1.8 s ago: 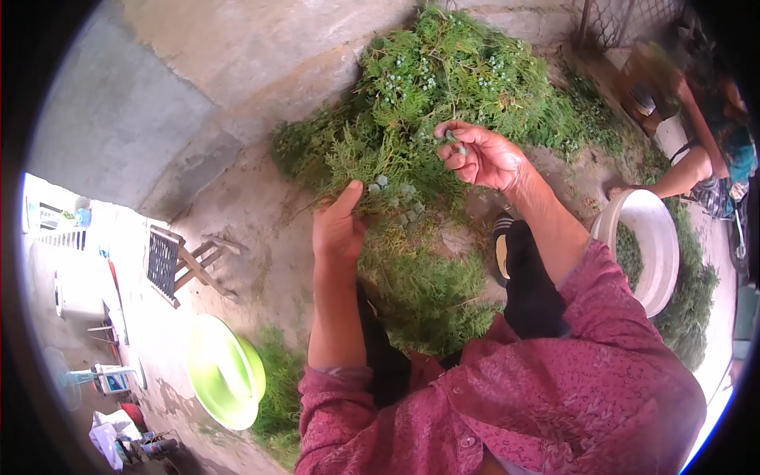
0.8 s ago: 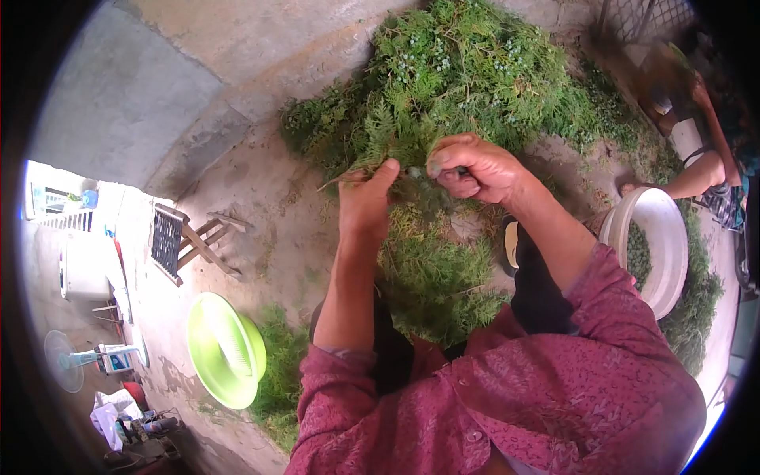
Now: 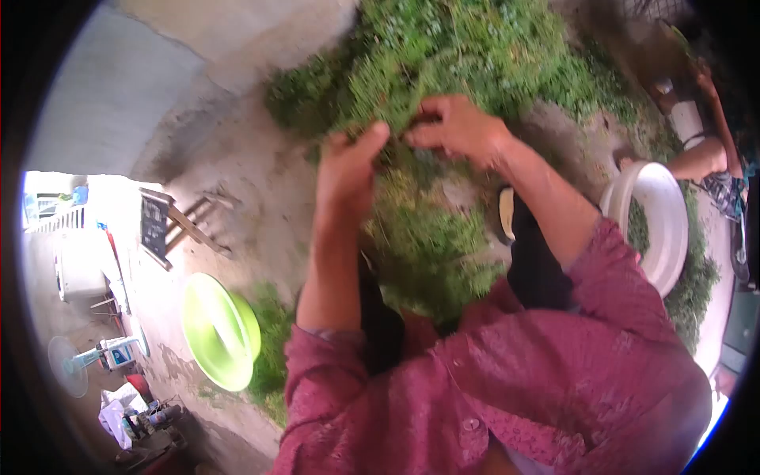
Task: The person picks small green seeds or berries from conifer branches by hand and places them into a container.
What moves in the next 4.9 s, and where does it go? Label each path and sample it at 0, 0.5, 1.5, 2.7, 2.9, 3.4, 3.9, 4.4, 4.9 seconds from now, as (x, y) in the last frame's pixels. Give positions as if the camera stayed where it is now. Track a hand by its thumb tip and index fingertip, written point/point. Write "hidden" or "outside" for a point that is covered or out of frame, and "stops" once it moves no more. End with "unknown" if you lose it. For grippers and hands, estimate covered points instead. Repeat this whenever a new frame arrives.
conifer branch with long stem: (378, 107) (361, 142) (433, 171) (380, 148) (374, 151) (333, 168) (312, 126) (321, 130) (355, 98)
handful of green cones: (453, 129) (461, 135) hidden hidden hidden hidden hidden hidden (426, 140)
left hand: (378, 126)/(376, 116) (324, 123)/(327, 113) (428, 196)/(421, 170) (388, 156)/(388, 152) (378, 163)/(378, 161) (338, 165)/(342, 178) (287, 137)/(292, 140) (298, 132)/(301, 141) (343, 103)/(353, 102)
right hand: (409, 139)/(404, 128) (455, 116)/(445, 123) (462, 138)/(420, 163) (473, 198)/(473, 201) (490, 237)/(496, 236) (488, 244)/(492, 243) (530, 130)/(530, 127) (571, 153)/(569, 131) (417, 128)/(408, 123)

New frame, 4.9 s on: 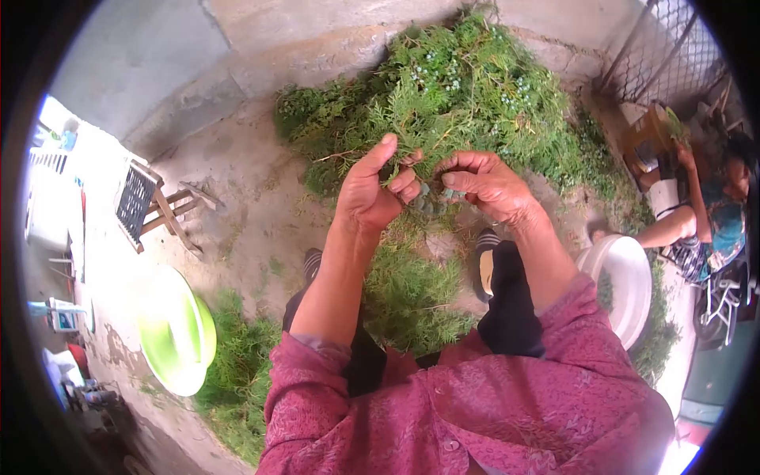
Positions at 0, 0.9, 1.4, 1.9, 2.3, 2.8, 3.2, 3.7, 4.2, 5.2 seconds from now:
conifer branch with long stem: (404, 140) (435, 145) (417, 143) (404, 143) (400, 146) (373, 139) (399, 148) (381, 145) (432, 158) (420, 154)
handful of green cones: (451, 192) hidden hidden (490, 159) (492, 165) (495, 175) (465, 173) (481, 177) hidden hidden
left hand: (392, 141)/(400, 143) (448, 165)/(441, 158) (424, 169)/(419, 164) (422, 174)/(412, 164) (417, 167)/(409, 158) (387, 156)/(376, 147) (427, 166)/(423, 165) (406, 161)/(402, 162) (445, 180)/(441, 165) (435, 176)/(430, 171)
right hand: (448, 180)/(438, 174) (493, 156)/(485, 151) (462, 168)/(455, 176) (485, 140)/(483, 147) (449, 172)/(443, 170) (502, 154)/(482, 161) (442, 181)/(447, 180) (477, 164)/(457, 167) (482, 133)/(434, 153) (443, 172)/(447, 168)

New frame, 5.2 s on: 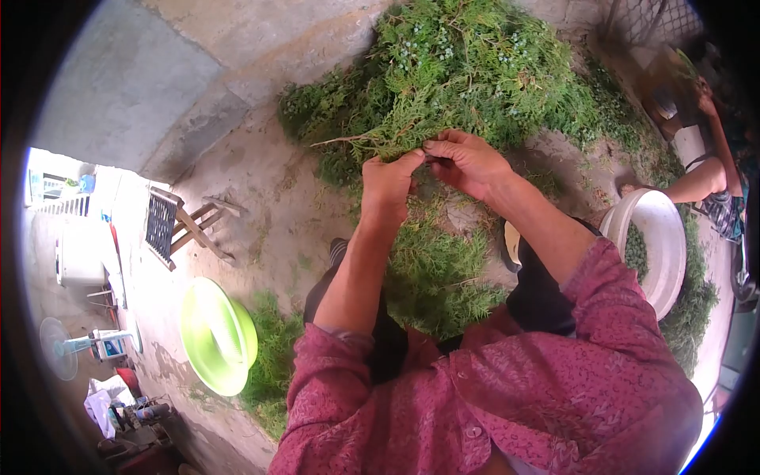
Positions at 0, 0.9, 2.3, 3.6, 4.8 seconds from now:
conifer branch with long stem: (401, 131) (363, 126) (330, 126) (344, 124) (346, 125)
handful of green cones: hidden hidden (458, 183) (411, 157) (421, 166)
left hand: (420, 150)/(416, 146) (375, 141)/(374, 141) (337, 134)/(344, 135) (366, 136)/(366, 136) (360, 136)/(360, 138)
right hand: (428, 144)/(433, 140) (416, 165)/(421, 162) (430, 165)/(430, 173) (398, 169)/(407, 156) (413, 152)/(419, 148)

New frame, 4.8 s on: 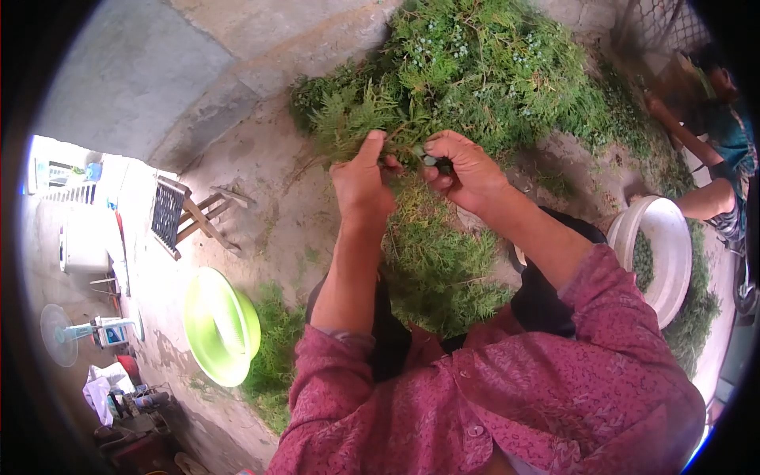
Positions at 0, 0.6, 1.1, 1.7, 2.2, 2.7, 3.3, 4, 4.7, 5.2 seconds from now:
conifer branch with long stem: (362, 119) (362, 120) (345, 155) (340, 402) hidden hidden hidden hidden hidden hidden
handful of green cones: (437, 163) (430, 173) (645, 194) hidden hidden hidden hidden hidden hidden hidden
left hand: (376, 131)/(376, 132) (381, 132)/(379, 135) (344, 160)/(348, 160) (326, 388)/(323, 387) (287, 256)/(267, 237) (341, 252)/(341, 233) (343, 270)/(342, 248) (351, 272)/(351, 252) (313, 242)/(312, 222) (309, 231)/(301, 220)
right hand: (430, 148)/(436, 145) (415, 156)/(418, 157) (651, 178)/(651, 166) (647, 256)/(650, 247) (472, 164)/(464, 141) (357, 191)/(357, 179) (387, 195)/(391, 190) (377, 214)/(380, 207) (345, 192)/(345, 190) (334, 204)/(323, 204)

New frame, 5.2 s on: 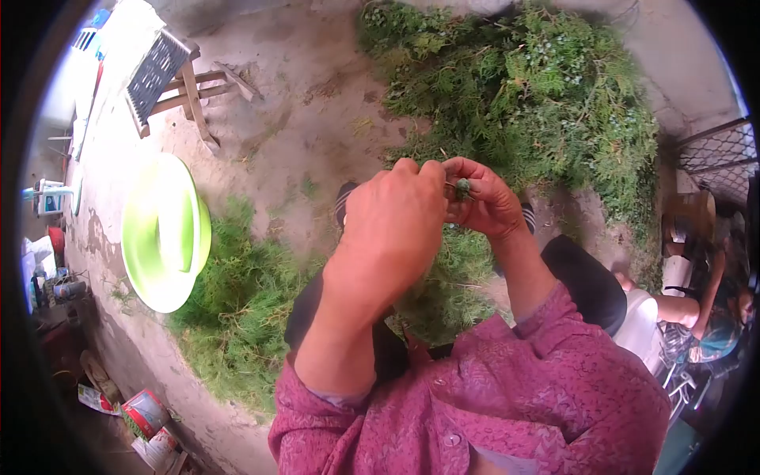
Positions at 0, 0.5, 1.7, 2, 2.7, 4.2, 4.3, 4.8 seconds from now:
handful of green cones: (461, 188) (506, 221) (525, 225) (596, 220) hidden hidden hidden hidden
left hand: (428, 200)/(421, 179) (488, 215)/(485, 203) (519, 219)/(507, 210) (518, 241)/(508, 233) (496, 258)/(491, 243) (449, 162)/(426, 160) (443, 161)/(421, 161) (409, 150)/(396, 148)
right hand: (470, 180)/(443, 167) (533, 215)/(499, 196) (531, 227)/(526, 218) (607, 219)/(598, 209) (497, 177)/(498, 183) (504, 160)/(507, 160) (511, 150)/(516, 150) (416, 171)/(424, 174)

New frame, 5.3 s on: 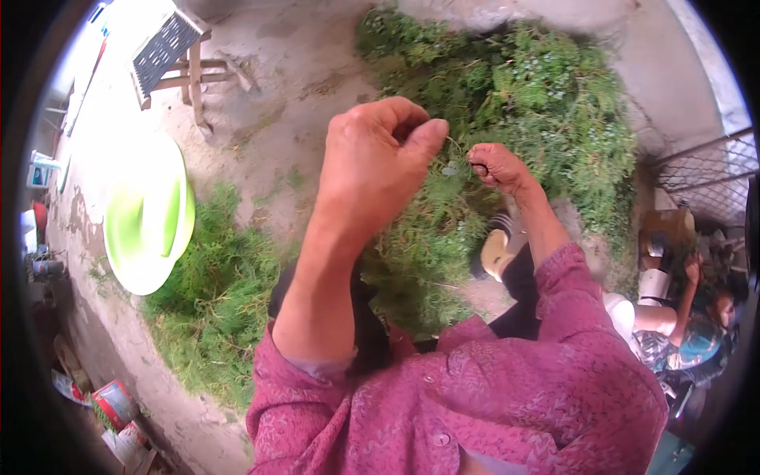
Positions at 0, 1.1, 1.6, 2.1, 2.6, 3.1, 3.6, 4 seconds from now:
small conifer sprig with cones: (451, 172) (587, 145) (598, 147) (596, 149) (574, 130) (583, 141) (573, 155) (568, 150)
handful of green cones: hidden hidden hidden hidden (620, 190) (586, 191) (581, 202) hidden
left hand: (438, 124)/(424, 128) (579, 187)/(581, 176) (594, 186)/(595, 173) (592, 186)/(590, 175) (569, 168)/(566, 158) (589, 181)/(571, 165) (572, 194)/(568, 182) (572, 191)/(568, 174)
right hand: (470, 158)/(472, 161) (648, 175)/(639, 167) (604, 190)/(594, 192) (601, 192)/(598, 178) (639, 176)/(614, 166) (585, 196)/(570, 194) (576, 212)/(566, 207) (585, 193)/(574, 199)

